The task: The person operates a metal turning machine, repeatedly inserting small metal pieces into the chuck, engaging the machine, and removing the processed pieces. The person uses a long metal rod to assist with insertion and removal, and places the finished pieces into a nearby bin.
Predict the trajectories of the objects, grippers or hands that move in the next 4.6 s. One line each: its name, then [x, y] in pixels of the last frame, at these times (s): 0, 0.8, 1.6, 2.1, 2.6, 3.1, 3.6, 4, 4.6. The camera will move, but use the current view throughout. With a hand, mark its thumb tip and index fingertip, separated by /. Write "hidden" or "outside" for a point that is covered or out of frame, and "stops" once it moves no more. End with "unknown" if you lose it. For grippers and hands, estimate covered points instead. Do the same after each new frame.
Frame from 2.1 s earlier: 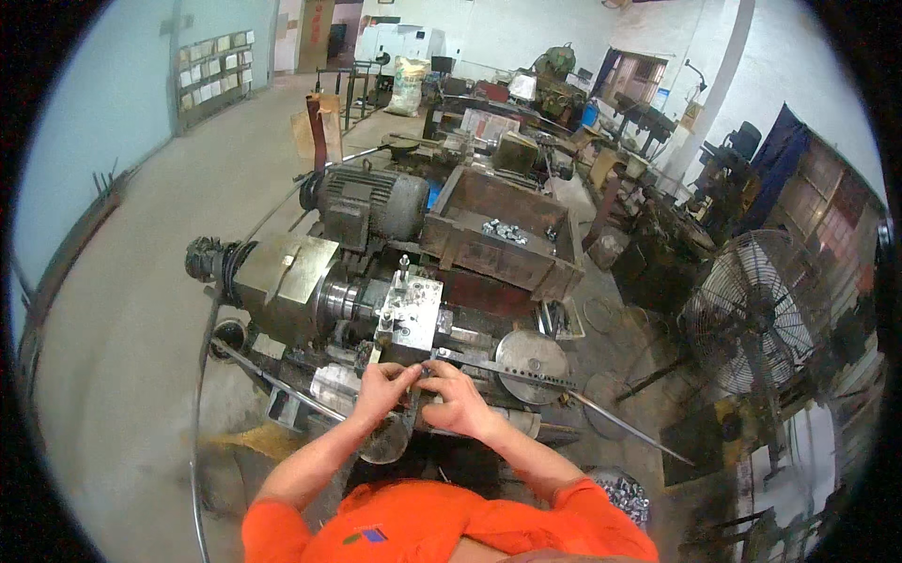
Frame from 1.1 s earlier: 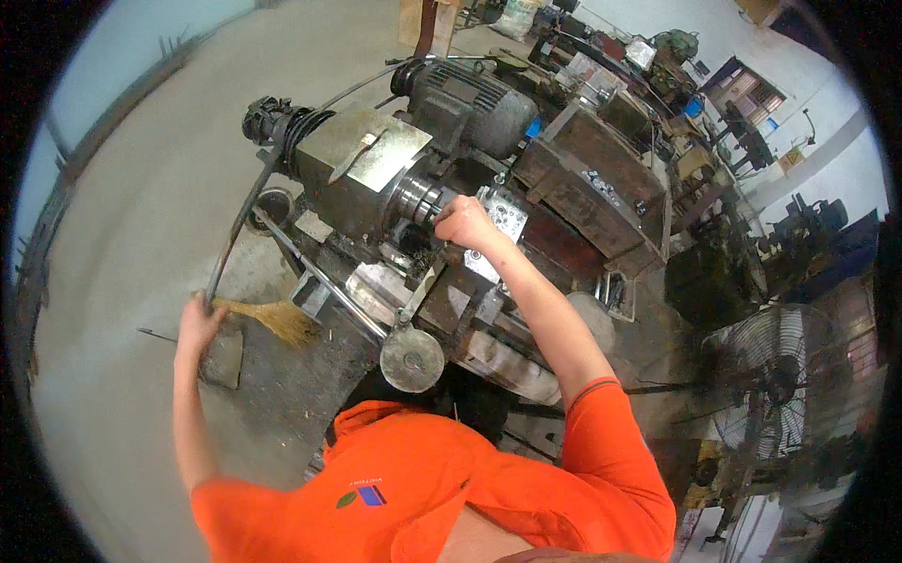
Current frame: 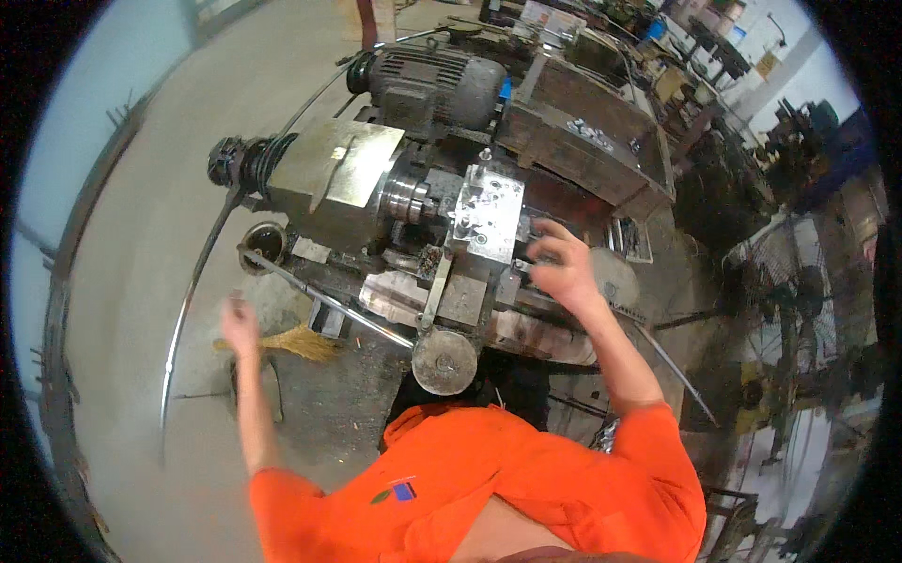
long steel clamping lever: [182, 317] [182, 317] [182, 317] [182, 317] [182, 317] [182, 317] [197, 303] [190, 316] [221, 313]
steel feed lever on large disc: [676, 372] [659, 374] [601, 393] [659, 367] [671, 374] stops
left hand: [249, 306]/[239, 296] [264, 280]/[265, 284] [287, 266]/[288, 279] [295, 267]/[294, 271] [315, 320]/[298, 321] [323, 326]/[306, 321] [212, 293]/[203, 283] [203, 320]/[191, 330] [239, 332]/[231, 335]
right hand: [537, 268]/[535, 255] [655, 390]/[663, 385] [587, 432]/[594, 431] [659, 377]/[672, 367] [598, 390]/[609, 372] [598, 364]/[601, 347] [445, 232]/[445, 221] [425, 225]/[428, 218] [434, 221]/[440, 212]

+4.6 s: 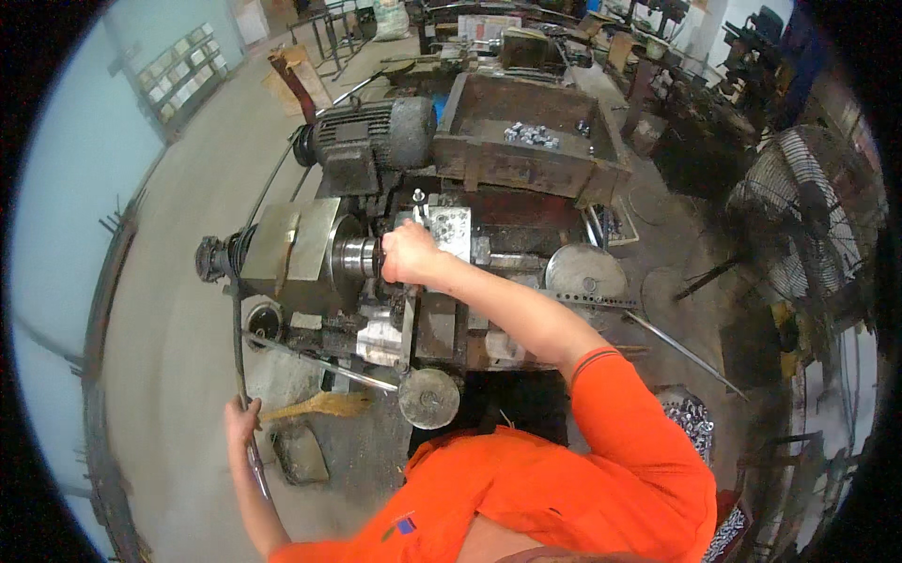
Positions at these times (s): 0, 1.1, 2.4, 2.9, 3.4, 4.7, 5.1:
long steel clamping lever: [241, 387] [225, 342] [215, 401] stops
small metal fitting: hidden hidden [547, 340] [468, 331] [388, 254] stops
left hand: [257, 401]/[251, 405] [236, 380]/[237, 374] [442, 318]/[441, 315] [473, 336]/[463, 350] [234, 407]/[231, 393] [321, 376]/[317, 376] [313, 380]/[310, 374]
right hand: [394, 269]/[399, 258] [677, 405]/[678, 396] [557, 375]/[541, 355] [495, 363]/[475, 349] [400, 264]/[400, 259] [517, 279]/[507, 264] [660, 331]/[665, 308]

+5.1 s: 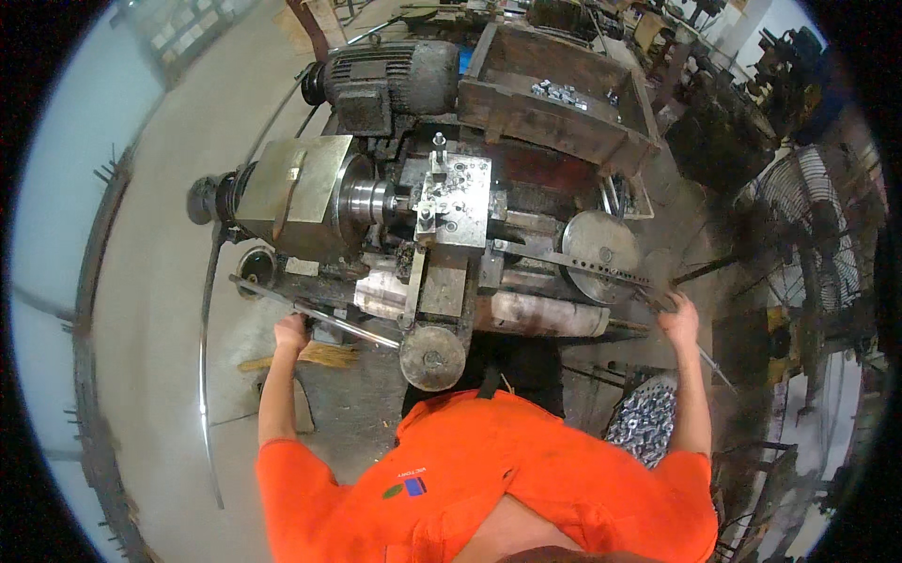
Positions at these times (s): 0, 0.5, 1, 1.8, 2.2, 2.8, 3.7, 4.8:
long steel clamping lever: [203, 359] [203, 359] [203, 359] [203, 359] [203, 359] [203, 359] [217, 350] [230, 327]
steel feed lever on large disc: [691, 338] [636, 361] [614, 365] [687, 331] [687, 339] [706, 352] stops
left hand: [305, 330]/[302, 323] [272, 282]/[275, 291] [276, 284]/[281, 291] [276, 306]/[281, 312] [333, 321]/[320, 328] [293, 336]/[289, 329] [229, 348]/[219, 360] [244, 337]/[240, 340]
right hand: [665, 314]/[673, 291] [632, 396]/[645, 386] [604, 406]/[613, 400] [655, 328]/[679, 309] [651, 334]/[676, 314] [595, 258]/[595, 227] [401, 220]/[403, 211] [565, 141]/[564, 100]

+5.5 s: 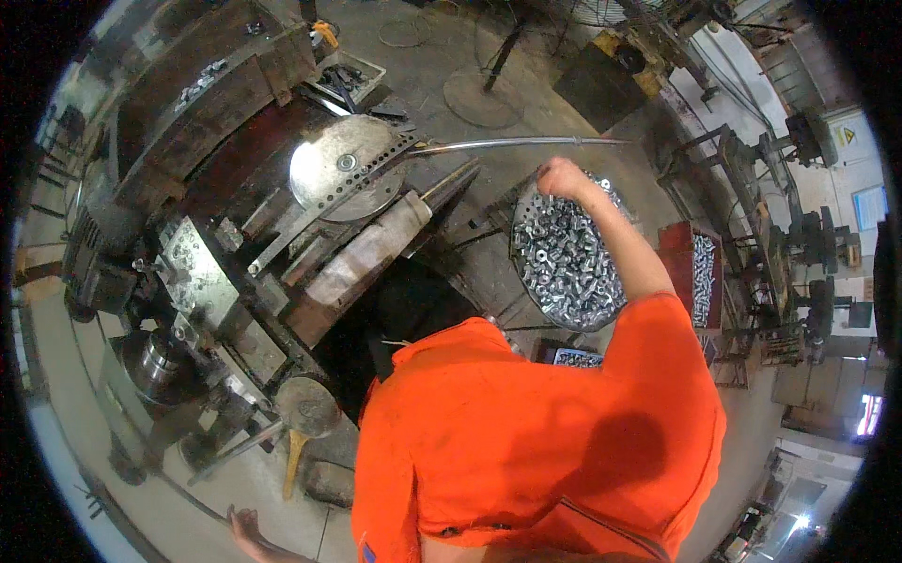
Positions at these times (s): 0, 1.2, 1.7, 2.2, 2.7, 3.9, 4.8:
long steel clamping lever: [204, 508] [208, 513] [209, 509] [248, 529] [266, 535] [244, 549] [245, 551]
steel feed lever on large disc: [521, 141] [521, 141] [521, 141] [521, 141] hidden hidden [498, 150]
small metal fitting: hidden hidden [520, 168] [326, 184] [190, 296] [190, 287] [189, 315]
left hand: [230, 514]/[227, 505] [231, 517]/[231, 511] [229, 515]/[231, 509] [257, 520]/[254, 521] [286, 531]/[284, 537] outside/[252, 562] [263, 447]/[257, 446]
right hand: [544, 184]/[543, 180] [531, 207]/[541, 201] [545, 181]/[522, 177] [357, 201]/[320, 213] [187, 323]/[185, 321] [164, 331]/[171, 317] [454, 147]/[448, 135]

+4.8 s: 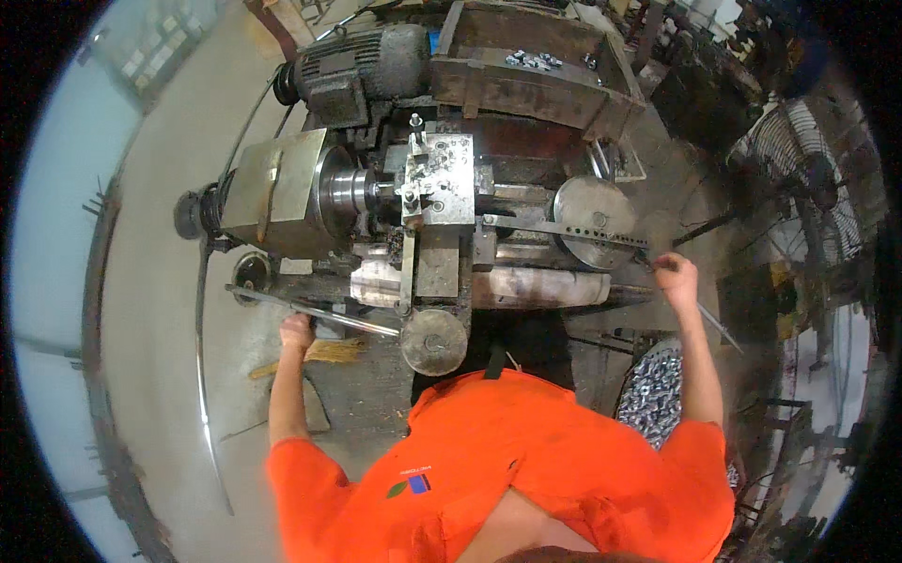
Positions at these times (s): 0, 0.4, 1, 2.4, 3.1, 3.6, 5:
long steel clamping lever: [200, 366] [200, 366] [200, 366] [200, 366] [206, 354] [198, 356] [203, 322]
steel feed lever on large disc: [691, 298] [670, 304] [622, 336] [695, 295] stops
left hand: [308, 328]/[303, 323] [264, 295]/[267, 302] [269, 290]/[275, 294] [335, 323]/[325, 323] [211, 339]/[203, 332] [192, 362]/[202, 373] [225, 358]/[228, 356]
right hand: [660, 272]/[661, 261] [683, 335]/[692, 328] [623, 387]/[627, 387] [612, 336]/[615, 320] [417, 207]/[408, 190] [381, 210]/[384, 200] [702, 321]/[703, 314]

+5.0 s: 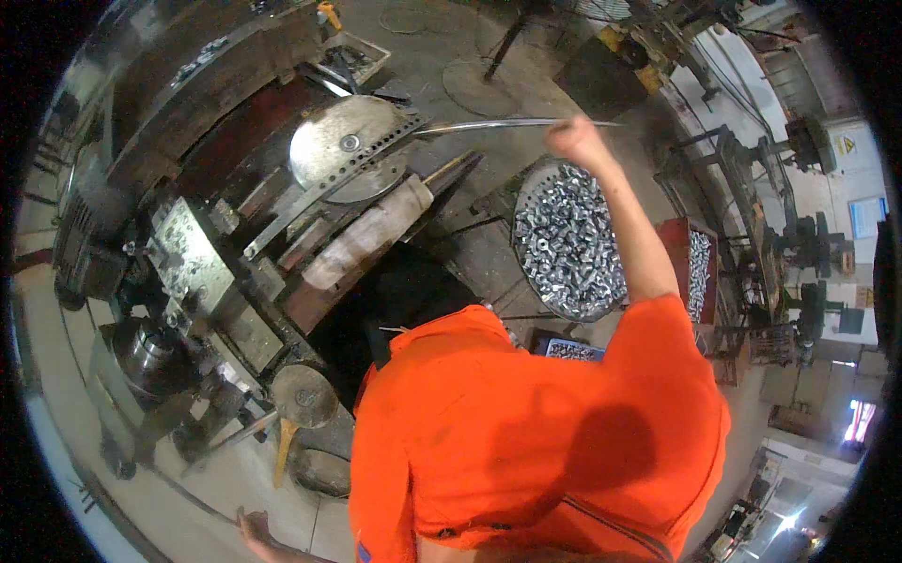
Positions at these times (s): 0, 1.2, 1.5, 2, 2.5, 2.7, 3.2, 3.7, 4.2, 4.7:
long steel clamping lever: [204, 505] [209, 509] [209, 513] [208, 513] [203, 500] [206, 505] [208, 505] [216, 511] [256, 550] [256, 550]
small metal fitting: hidden hidden hidden hidden hidden hidden hidden [524, 204] [289, 322] [268, 335]
left hand: [240, 513]/[241, 508] [228, 518]/[234, 507] [238, 522]/[242, 515] [234, 527]/[235, 515] [231, 505]/[232, 500] [237, 516]/[237, 507] [239, 513]/[235, 506] [244, 518]/[239, 518] [256, 331]/[292, 321] [255, 335]/[273, 346]
right hand: [548, 140]/[545, 132] [514, 179]/[512, 176] [522, 202]/[526, 195] [517, 184]/[513, 185] [526, 193]/[522, 192] [526, 215]/[526, 213] [535, 224]/[524, 218] [533, 217]/[519, 205] [344, 336]/[300, 342] [315, 361]/[279, 350]

